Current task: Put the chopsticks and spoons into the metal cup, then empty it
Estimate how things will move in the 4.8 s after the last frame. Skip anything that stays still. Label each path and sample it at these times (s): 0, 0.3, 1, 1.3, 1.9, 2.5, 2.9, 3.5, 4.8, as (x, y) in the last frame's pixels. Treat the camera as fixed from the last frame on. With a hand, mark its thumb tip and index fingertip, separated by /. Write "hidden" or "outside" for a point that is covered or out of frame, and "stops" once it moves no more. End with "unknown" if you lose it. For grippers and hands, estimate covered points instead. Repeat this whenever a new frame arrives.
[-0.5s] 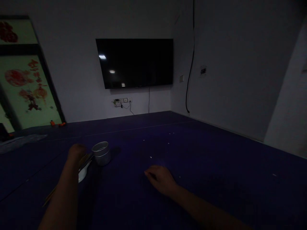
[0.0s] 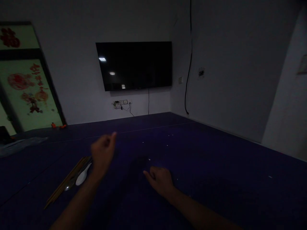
bundle of wooden chopsticks: (69, 180) (69, 180) (69, 180) (69, 180) (69, 180) (69, 180) (69, 180) hidden (60, 183)
left hand: (115, 136)/(114, 144) (144, 186)/(141, 195) (136, 179)/(130, 191) (138, 179)/(134, 191) (118, 166)/(119, 164) (104, 162)/(103, 164) (68, 172)/(61, 174) unknown

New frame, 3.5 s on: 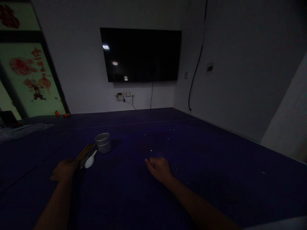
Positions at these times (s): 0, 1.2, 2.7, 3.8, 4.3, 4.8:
bundle of wooden chopsticks: hidden (76, 163) hidden (131, 164) stops
right hand: (146, 160)/(152, 170) (146, 160)/(152, 170) (145, 160)/(151, 170) (133, 189)/(130, 164) (134, 173)/(130, 166) (136, 176)/(130, 169)

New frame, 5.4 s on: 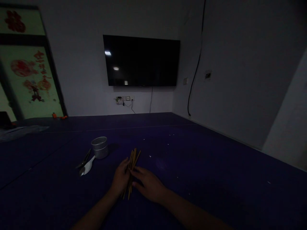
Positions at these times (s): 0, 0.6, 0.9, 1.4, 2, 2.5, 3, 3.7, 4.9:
left hand: (131, 169)/(133, 161) (131, 169)/(135, 165) (132, 171)/(138, 165) (134, 171)/(138, 165) (136, 170)/(140, 165) (135, 171)/(139, 165) (134, 172)/(137, 164) (131, 170)/(136, 163) (132, 165)/(134, 158)
right hand: (133, 186)/(129, 172) (134, 182)/(130, 171) (134, 182)/(129, 173) (135, 179)/(130, 176) (136, 179)/(130, 176) (137, 180)/(130, 175) (137, 180)/(130, 175) (136, 176)/(131, 168) (135, 178)/(130, 171)

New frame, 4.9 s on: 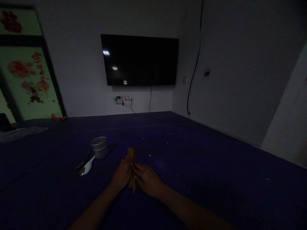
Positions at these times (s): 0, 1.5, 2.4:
left hand: (132, 165)/(134, 158) (132, 170)/(136, 162) (132, 168)/(136, 164)
right hand: (135, 178)/(130, 171) (136, 179)/(130, 178) (136, 179)/(132, 183)

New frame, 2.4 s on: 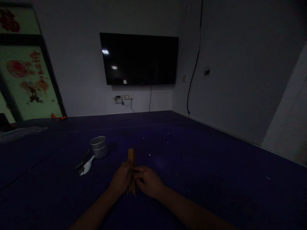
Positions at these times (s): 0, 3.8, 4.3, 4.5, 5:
right hand: (136, 178)/(132, 183) (136, 179)/(132, 181) (135, 179)/(130, 175) stops

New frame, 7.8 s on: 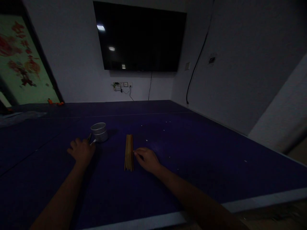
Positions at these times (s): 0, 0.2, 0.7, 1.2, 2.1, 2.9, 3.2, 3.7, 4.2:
white soup spoon: (93, 142) (92, 144) (92, 144) (78, 136) (136, 142) (138, 145) (138, 147) (135, 148) (136, 148)
left hand: (94, 143)/(86, 143) (97, 144)/(88, 145) (94, 145)/(88, 146) (81, 136)/(79, 137) (136, 148)/(134, 144) (133, 152)/(136, 149) (133, 152)/(135, 150) stops
right hand: (135, 154)/(132, 155) (135, 153)/(132, 155) (135, 153)/(133, 156) (135, 153)/(132, 155) (136, 151)/(134, 152) (138, 151)/(136, 153) (140, 152)/(139, 154) (138, 153)/(137, 149) (136, 154)/(135, 147)

